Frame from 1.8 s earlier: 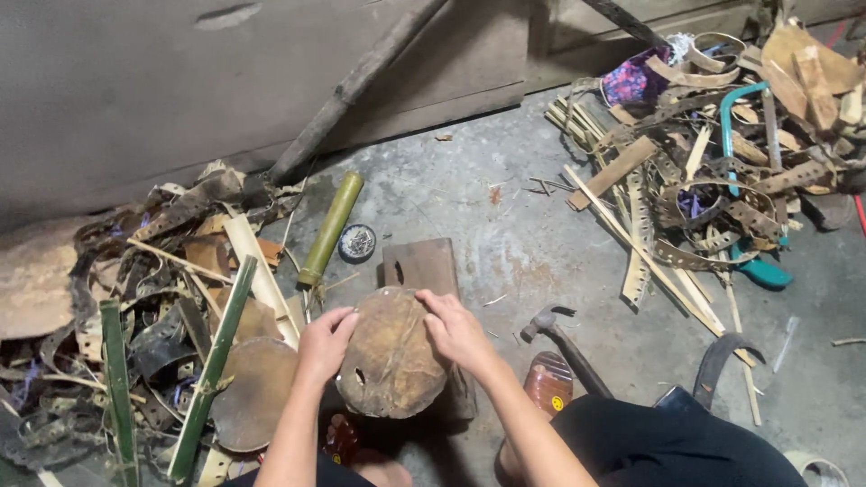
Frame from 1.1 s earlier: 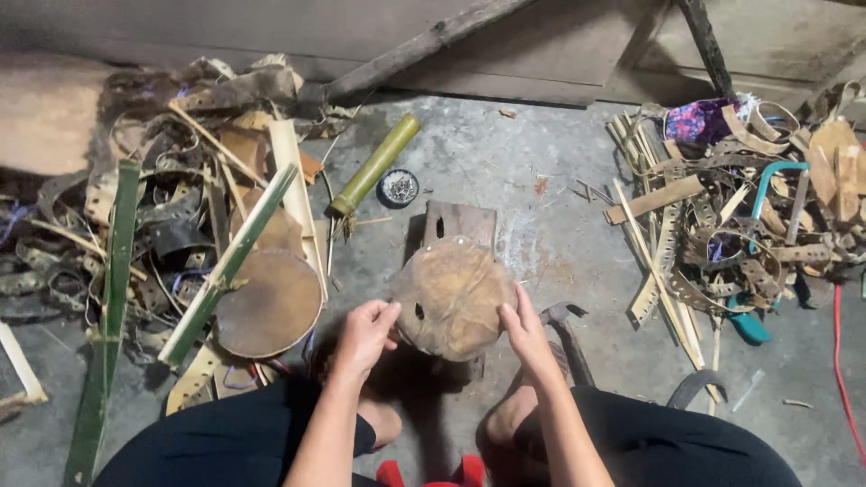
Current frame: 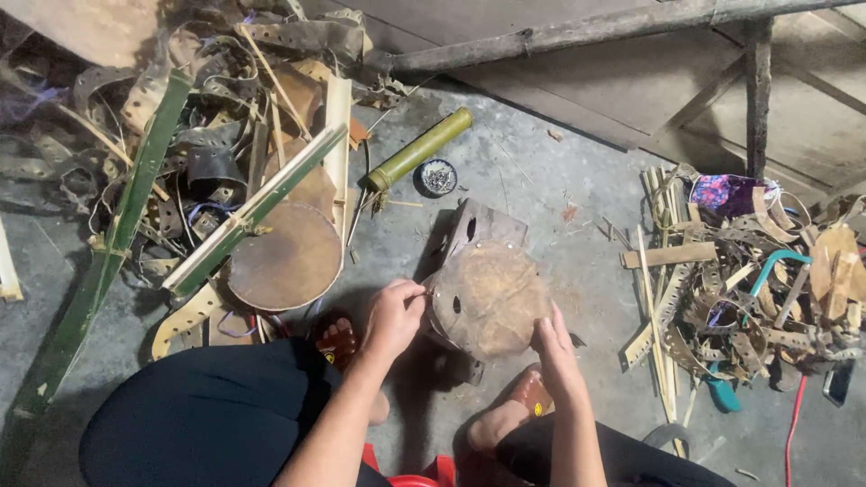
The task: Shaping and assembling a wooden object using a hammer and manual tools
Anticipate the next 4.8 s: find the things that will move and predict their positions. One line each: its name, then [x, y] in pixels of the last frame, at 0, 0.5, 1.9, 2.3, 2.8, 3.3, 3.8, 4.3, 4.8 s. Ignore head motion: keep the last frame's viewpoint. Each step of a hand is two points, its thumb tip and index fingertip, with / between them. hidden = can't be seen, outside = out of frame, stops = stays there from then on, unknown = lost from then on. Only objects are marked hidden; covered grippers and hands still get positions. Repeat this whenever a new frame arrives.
round hide-covered drum with a hole: [490, 299] [481, 303] [490, 316] [497, 318] [495, 308] [521, 308] [532, 315] [524, 311] [545, 317]
left hand: [421, 299]/[426, 293] [466, 256]/[462, 241] [532, 289]/[524, 281] [532, 290]/[524, 287] [520, 396]/[557, 339] [551, 342]/[551, 337] [561, 346]/[559, 337] [559, 361]/[559, 348] [567, 360]/[563, 345]
right hand: [544, 320]/[548, 300] [535, 325]/[545, 303] [521, 348]/[515, 343] [532, 348]/[525, 347] [523, 350]/[516, 334] [530, 328]/[522, 311] [528, 333]/[526, 317] [535, 338]/[526, 329] [547, 340]/[551, 344]

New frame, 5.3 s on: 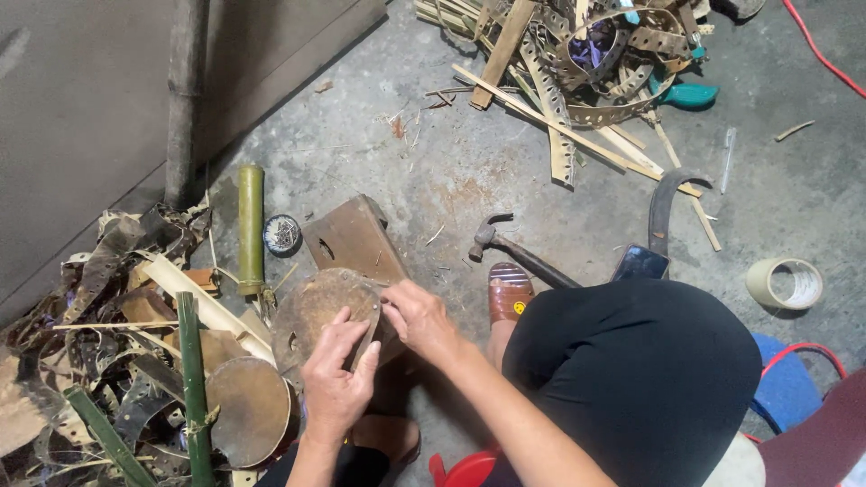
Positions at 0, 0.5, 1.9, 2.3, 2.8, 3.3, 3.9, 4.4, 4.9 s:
left hand: [374, 343]/[368, 327] [401, 354]/[381, 327] [385, 331]/[352, 278] [376, 321]/[353, 278] [385, 334]/[350, 277] [386, 324]/[353, 277] [384, 325]/[350, 281] [390, 332]/[384, 301] [383, 332]/[374, 296]
right hand: [387, 306]/[380, 298] [393, 305]/[385, 302] [394, 309]/[386, 312] [394, 310]/[383, 300] [390, 305]/[380, 301] [379, 308]/[392, 301] [384, 307]/[393, 309] [491, 244]/[492, 232] [508, 263]/[521, 247]

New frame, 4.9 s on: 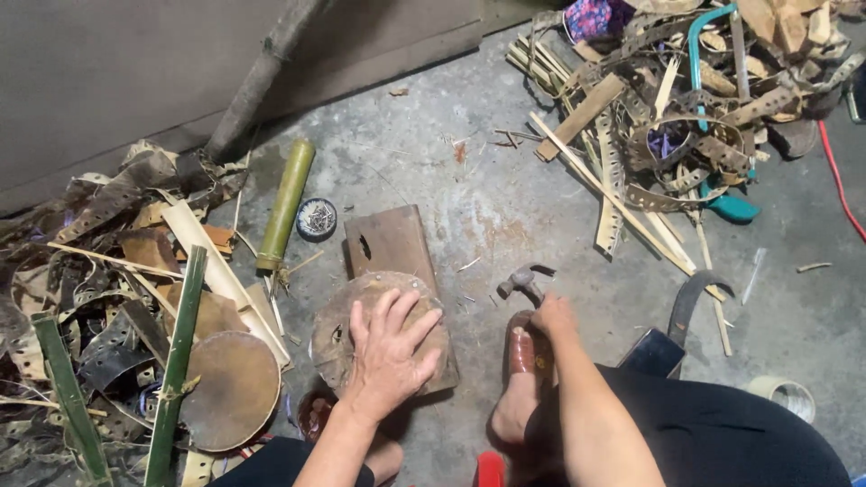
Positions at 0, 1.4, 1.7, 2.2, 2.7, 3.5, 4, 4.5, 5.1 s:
claw hammer: [539, 299] [489, 320] [502, 318] [507, 316] [493, 328] [500, 325] [484, 327] [483, 311] [480, 311]
right hand: [531, 312]/[546, 301] [481, 354]/[493, 318] [495, 349]/[502, 315] [497, 343]/[505, 321] [482, 351]/[496, 319] [498, 349]/[500, 332] [483, 353]/[492, 320] [486, 336]/[495, 298] [481, 332]/[474, 292]

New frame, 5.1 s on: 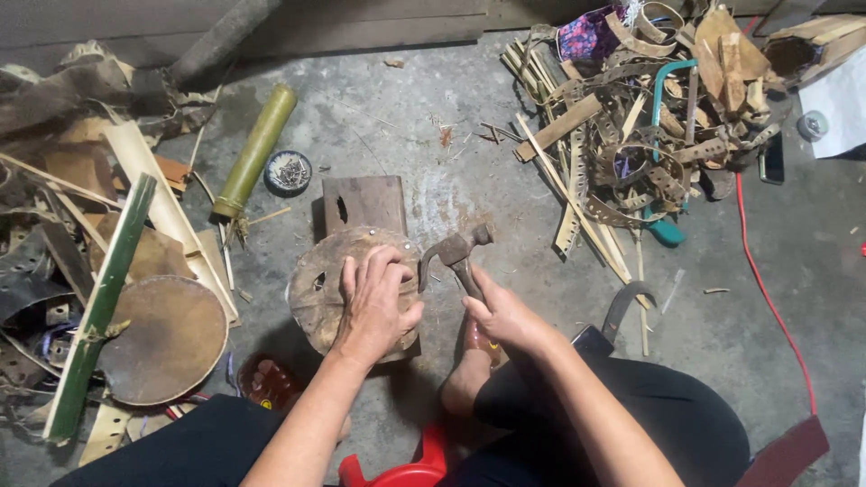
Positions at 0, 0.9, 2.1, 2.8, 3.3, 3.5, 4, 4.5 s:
claw hammer: [467, 279] [500, 279] [511, 288] [514, 288] [514, 288] [514, 288] [508, 293] [513, 243]
left hand: [417, 309]/[408, 280] [419, 302]/[416, 279] [421, 305]/[420, 276] [419, 307]/[419, 275] [415, 302]/[420, 275] [417, 308]/[420, 278] [416, 303]/[427, 293] [415, 314]/[409, 250]
right hand: [463, 299]/[458, 263] [487, 256]/[483, 248] [494, 256]/[487, 254] [421, 288]/[430, 299] [420, 280]/[435, 299] [445, 278]/[442, 283] [495, 308]/[511, 289] [509, 227]/[504, 228]

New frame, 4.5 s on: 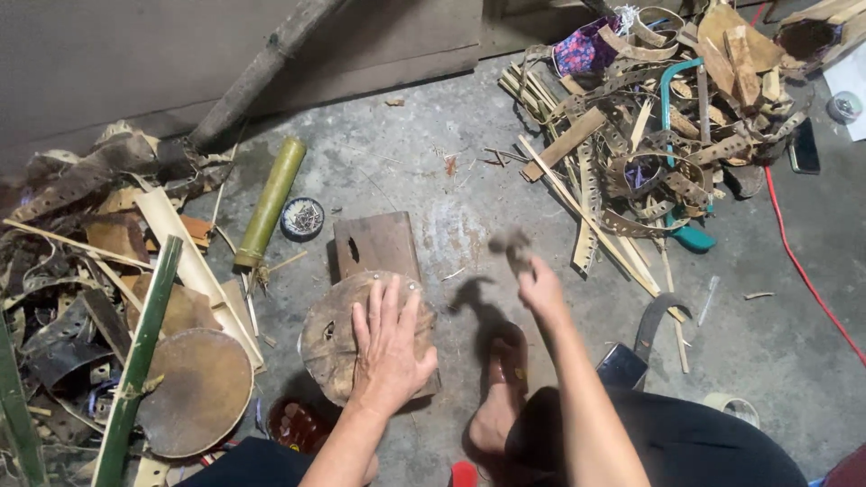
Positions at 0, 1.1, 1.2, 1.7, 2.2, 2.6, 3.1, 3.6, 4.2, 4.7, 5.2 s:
claw hammer: [525, 271] [479, 325] [480, 336] [489, 320] [492, 329] [491, 328] [522, 306] [482, 327] [480, 318] [492, 318] [507, 301]
left hand: [429, 353]/[416, 291] [433, 353]/[418, 289] [432, 353]/[417, 289] [435, 357]/[420, 293] [431, 355]/[420, 290] [435, 362]/[421, 290] [435, 353]/[422, 289] [435, 350]/[420, 287] [436, 356]/[420, 289] [442, 356]/[421, 291] [435, 334]/[432, 327]
right hand: [519, 255]/[516, 254] [471, 341]/[476, 323] [478, 356]/[481, 322] [487, 337]/[479, 303] [479, 347]/[467, 315] [479, 342]/[459, 308] [500, 329]/[500, 279] [478, 344]/[481, 311] [478, 343]/[477, 304] [494, 331]/[499, 293] [496, 311]/[518, 287]

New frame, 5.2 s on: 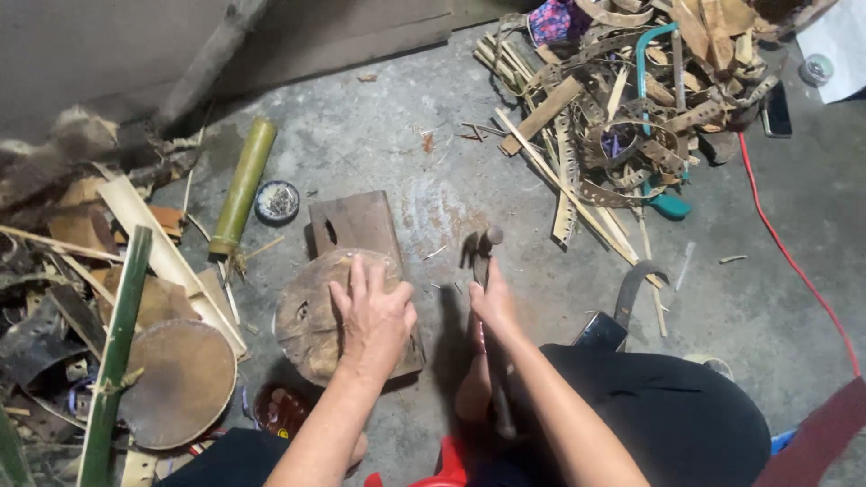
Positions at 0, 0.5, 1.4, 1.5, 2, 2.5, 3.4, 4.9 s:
claw hammer: [482, 273] [508, 286] stops
left hand: [408, 308]/[404, 301] [398, 326]/[393, 273] [398, 322]/[394, 274] [396, 321]/[394, 273] [390, 321]/[394, 272] [401, 326]/[395, 276] [406, 320]/[399, 276] [406, 321]/[398, 275]
right hand: [472, 284]/[493, 259] [496, 283]/[506, 263] [408, 312]/[411, 322] [408, 311]/[416, 326] [419, 308]/[418, 316] [416, 313]/[409, 313] [408, 311]/[411, 311] [405, 306]/[412, 314]

